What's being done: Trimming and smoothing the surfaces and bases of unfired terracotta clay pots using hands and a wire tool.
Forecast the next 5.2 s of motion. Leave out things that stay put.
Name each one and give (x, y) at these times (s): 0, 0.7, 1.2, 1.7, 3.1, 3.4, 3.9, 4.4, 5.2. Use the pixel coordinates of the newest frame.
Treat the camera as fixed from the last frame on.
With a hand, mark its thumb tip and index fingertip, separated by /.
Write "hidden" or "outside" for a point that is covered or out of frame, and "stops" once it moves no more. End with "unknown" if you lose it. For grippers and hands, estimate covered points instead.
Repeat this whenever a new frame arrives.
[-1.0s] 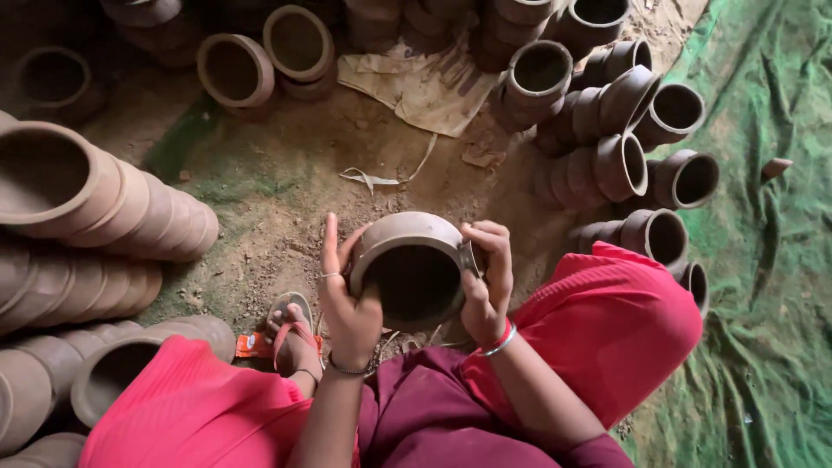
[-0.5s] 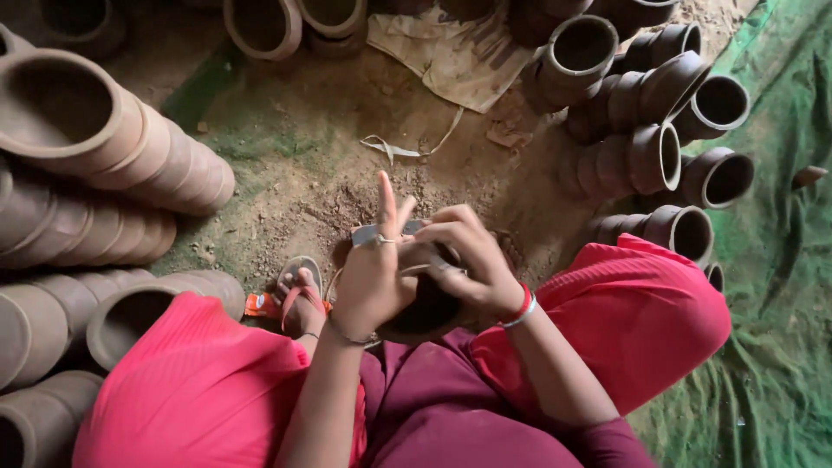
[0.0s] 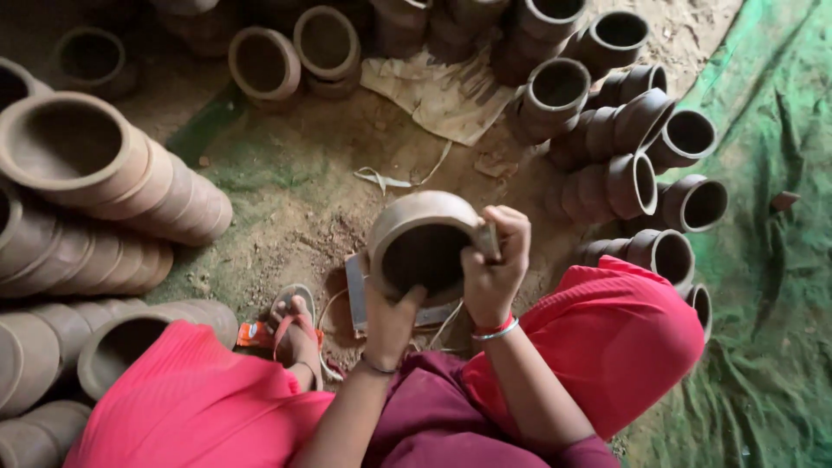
unfired clay pot: (425, 247) (430, 282) (434, 286) (442, 287) (447, 292) (447, 287) (450, 307) (453, 282) (463, 281)
metal loop trimming tool: (489, 241) (464, 263) (467, 268) (494, 253) (480, 266) (507, 248) (478, 275) hidden hidden
left hand: (420, 284)/(394, 241) (398, 290)/(403, 242) (398, 292)/(406, 246) (407, 279)/(431, 247) (413, 284)/(441, 258) (406, 286)/(432, 254) (428, 287)/(454, 267) (434, 257)/(425, 241) (447, 284)/(464, 279)
right hand: (474, 252)/(491, 216) (462, 271)/(442, 240) (462, 277)/(444, 248) (484, 276)/(481, 230) (492, 286)/(468, 252) (515, 264)/(493, 232) (469, 284)/(460, 253) (488, 228)/(461, 205) (485, 231)/(444, 219)

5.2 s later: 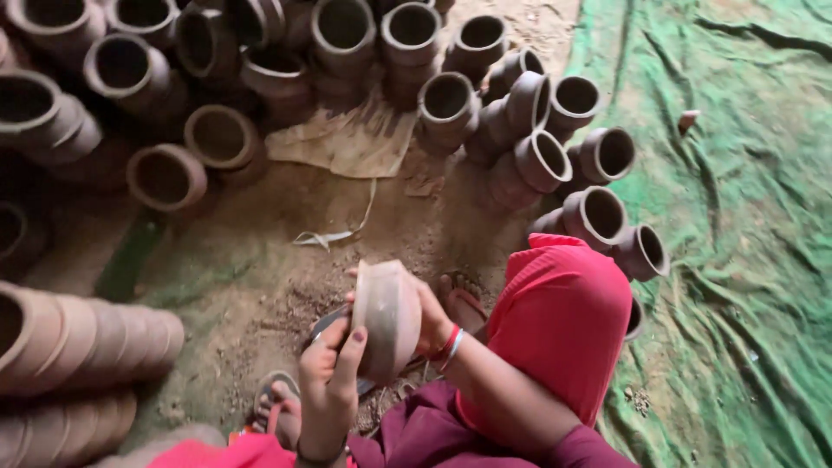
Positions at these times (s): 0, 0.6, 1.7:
unfired clay pot: (386, 320) (390, 343) (384, 356)
left hand: (359, 334)/(377, 322) (376, 335)/(383, 334) (349, 349)/(365, 330)
right hand: (396, 262)/(357, 265) (386, 324)/(356, 281) (383, 354)/(353, 321)

